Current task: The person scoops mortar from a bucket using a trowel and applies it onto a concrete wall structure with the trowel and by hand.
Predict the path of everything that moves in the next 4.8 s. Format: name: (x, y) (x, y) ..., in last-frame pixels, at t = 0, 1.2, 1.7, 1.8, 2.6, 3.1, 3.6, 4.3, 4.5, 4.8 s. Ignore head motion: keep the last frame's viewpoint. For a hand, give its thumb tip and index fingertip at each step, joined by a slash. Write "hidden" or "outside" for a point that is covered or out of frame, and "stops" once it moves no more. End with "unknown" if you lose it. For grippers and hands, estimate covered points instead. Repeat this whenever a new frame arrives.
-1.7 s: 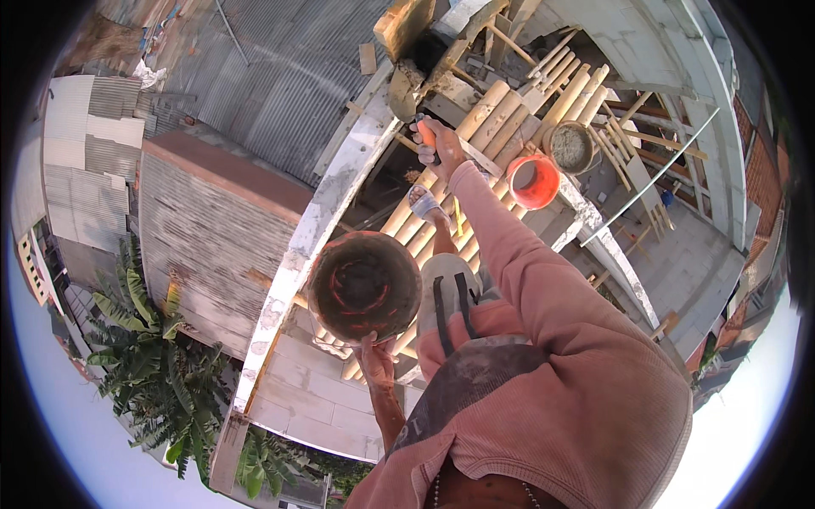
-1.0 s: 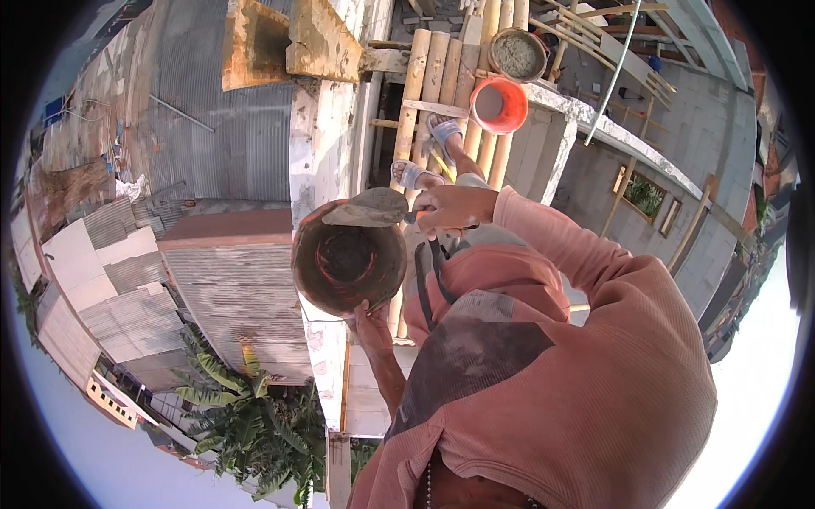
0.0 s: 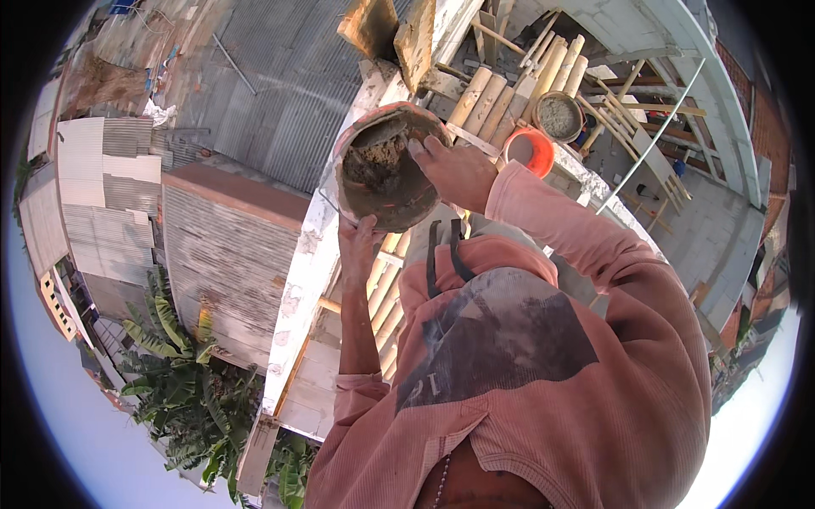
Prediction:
pointed trowel with orange handle: (407, 140) (396, 154) (382, 183) (373, 180) (398, 135) (384, 164) (373, 165) (378, 162) (361, 145) (375, 152)
mortar-caked orange bucket: (392, 167) (368, 177) (367, 169) (358, 166) (350, 261) (377, 190) (365, 190) (361, 179) stops
left hand: (371, 215)/(365, 199) (368, 228)/(340, 198) (355, 233)/(339, 211) (351, 226)/(342, 214) (369, 301)/(356, 297) (382, 241)/(377, 233) (359, 242)/(356, 231) (360, 231)/(353, 218) (365, 230)/(357, 217) (370, 230)/(357, 216)
right hand: (443, 184)/(426, 155) (418, 174)/(420, 164) (406, 193)/(418, 201) (397, 187)/(408, 200) (438, 130)/(425, 144) (404, 199)/(401, 184) (423, 181)/(397, 166) (427, 176)/(403, 159) (417, 177)/(394, 157) (421, 179)/(403, 161)

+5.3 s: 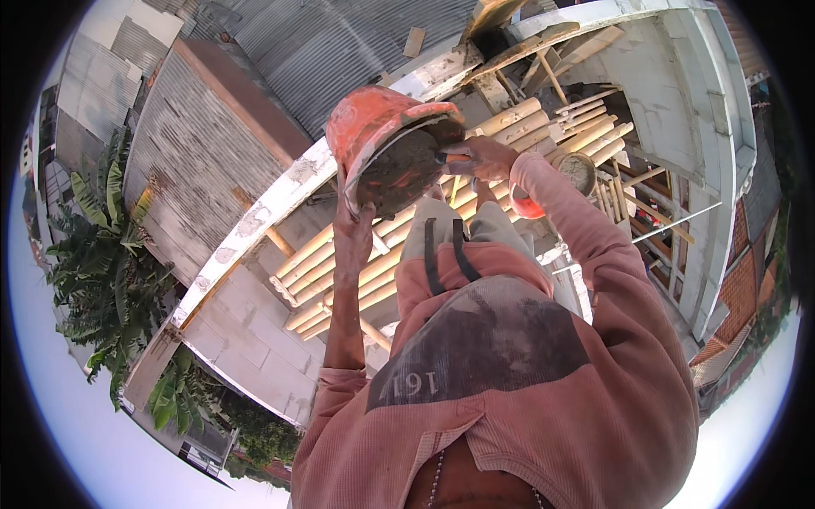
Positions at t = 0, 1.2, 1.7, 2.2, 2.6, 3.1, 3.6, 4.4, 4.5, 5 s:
pointed trowel with orange handle: (436, 155) (518, 140) (496, 92) (503, 94) (505, 97) (503, 100) (508, 94) (493, 81) (494, 78) (508, 89)
mortar-caked orange bucket: (392, 149) (351, 209) (342, 233) (377, 244) (390, 232) (394, 231) (394, 234) (400, 213) (403, 209) (407, 215)
left hand: (370, 204)/(347, 170) (347, 256)/(337, 246) (342, 280)/(332, 270) (369, 295)/(355, 285) (385, 280)/(371, 272) (392, 277)/(377, 268) (393, 282)/(378, 274) (393, 261)/(376, 252) stops
right hand: (445, 173)/(440, 160) (514, 134)/(510, 138) (507, 90)/(508, 91) (495, 90)/(493, 93) (494, 84)/(495, 88) stops

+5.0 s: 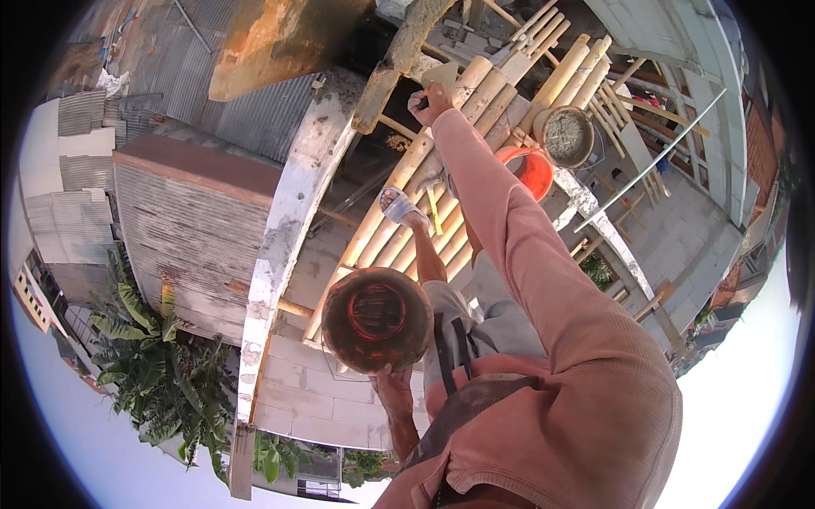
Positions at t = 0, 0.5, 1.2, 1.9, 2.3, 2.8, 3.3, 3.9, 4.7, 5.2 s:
pointed trowel with orange handle: (437, 80) (463, 94) outside (342, 6) outside (608, 191) (604, 193) (615, 169) (599, 107) (522, 153)
mortar-caked orange bucket: (377, 319) (389, 310) (363, 211) (366, 216) (357, 217) (471, 118) (546, 25) hidden hidden hidden
brown mortar bucket: (565, 136) (565, 136) (565, 136) (565, 136) (565, 136) (565, 136) (565, 136) (565, 136) (563, 105) (461, 172)
left hand: (388, 366)/(374, 353) (389, 354)/(382, 344) (339, 229)/(326, 223) (348, 233)/(335, 222) (348, 239)/(337, 227) (438, 126)/(424, 130) (462, 121)/(437, 125) (352, 273)/(345, 268) (407, 218)/(394, 205) (467, 240)/(420, 196)
right hand: (412, 83)/(417, 85) (464, 99)/(467, 105) outside outside outside (593, 220)/(594, 222) (586, 207)/(583, 218) (600, 162)/(589, 164) (587, 126)/(580, 131) (503, 191)/(494, 195)

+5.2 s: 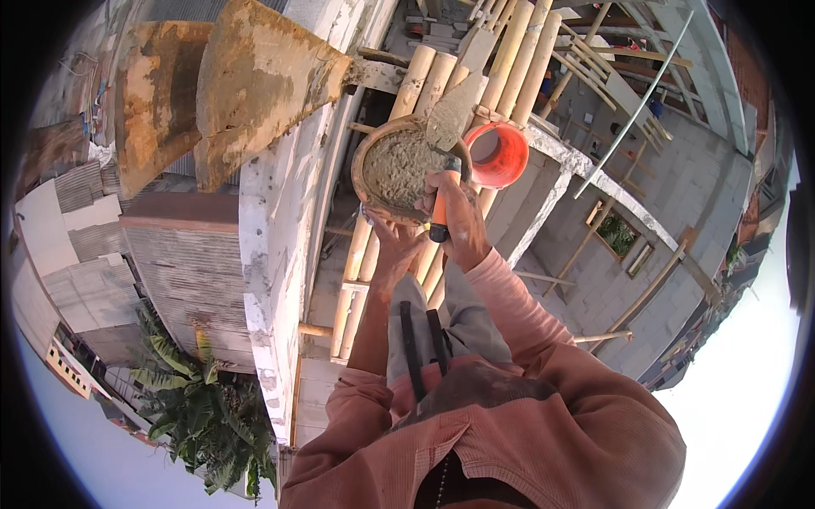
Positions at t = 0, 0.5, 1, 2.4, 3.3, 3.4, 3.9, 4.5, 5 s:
pointed trowel with orange handle: (447, 134) (328, 270) (409, 255) (290, 266) (376, 283) (381, 291) (382, 321) (280, 214) (299, 174)
brown mortar bucket: (407, 169) (381, 274) (369, 277) (361, 295) (369, 290) (369, 289) (354, 285) (359, 292) (354, 295)
left hand: (431, 236)/(378, 202) (389, 319)/(367, 320) (376, 339)/(361, 333) (373, 352)/(365, 347) (385, 350)/(374, 350) (385, 349)/(374, 348) (365, 346)/(354, 338) (382, 349)/(369, 346) (378, 350)/(363, 347)
right hand: (435, 180)/(429, 187) (346, 324)/(345, 324) (438, 277)/(449, 257) (333, 259)/(327, 286) (398, 298)/(398, 270) (397, 302)/(399, 276) (418, 339)/(409, 309) (321, 205)/(312, 227) (314, 163)/(317, 184)

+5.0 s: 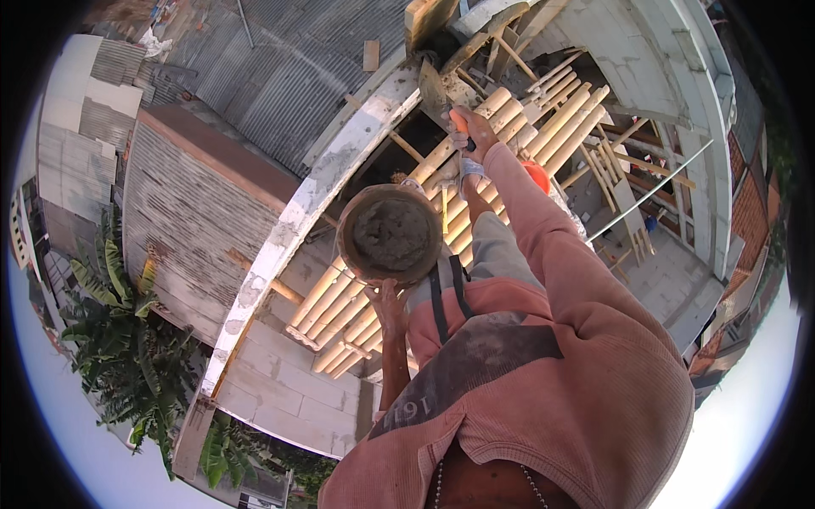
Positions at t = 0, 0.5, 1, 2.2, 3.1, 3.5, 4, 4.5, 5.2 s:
pointed trowel with orange handle: (439, 104) (451, 178) (439, 240) (433, 163) (442, 237) (429, 192) (426, 179) (454, 192) (440, 235)
brown mortar bucket: (390, 235) (395, 229) (411, 228) (401, 229) (414, 223) (392, 234) (400, 230) (403, 228) (409, 223)
left hand: (399, 285)/(383, 280) (399, 275)/(387, 274) (408, 272)/(397, 271) (403, 274)/(392, 272) (408, 266)/(394, 263) (400, 279)/(394, 274) (401, 273)/(390, 271) (404, 271)/(391, 270) (407, 270)/(393, 267)
right hand: (456, 102)/(446, 117) (474, 190)/(479, 186) (455, 246)/(462, 236) (472, 175)/(458, 189) (464, 249)/(461, 236) (468, 197)/(464, 212) (470, 185)/(462, 199) (474, 215)/(480, 203) (464, 249)/(461, 233)

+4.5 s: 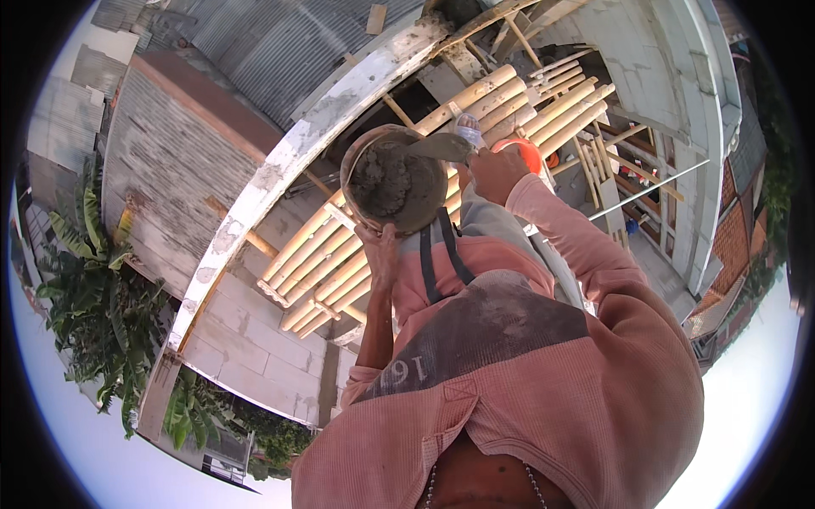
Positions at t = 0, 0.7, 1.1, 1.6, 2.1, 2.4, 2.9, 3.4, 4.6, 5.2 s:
pointed trowel with orange handle: (452, 150) (432, 192) (444, 124) (451, 53) (450, 77) (443, 155) (430, 185) (432, 188) (443, 48) (434, 27)
brown mortar bucket: (393, 181) (400, 178) (385, 180) (382, 186) (381, 188) (394, 179) (409, 177) (390, 174) (366, 207) (367, 209)
left hand: (390, 225)/(376, 223) (393, 225)/(378, 220) (377, 230)/(367, 226) (379, 233)/(368, 233) (387, 241)/(376, 232) (387, 226)/(372, 224) (400, 225)/(385, 222) (384, 220)/(369, 217) (364, 250)/(352, 250) (366, 254)/(354, 251)
right hand: (470, 176)/(476, 165) (455, 208)/(452, 193) (461, 157)/(459, 139) (469, 58)/(462, 73) (487, 89)/(472, 103) (470, 172)/(476, 165) (442, 196)/(444, 188) (462, 202)/(457, 185) (451, 57)/(437, 63) (443, 27)/(433, 32)

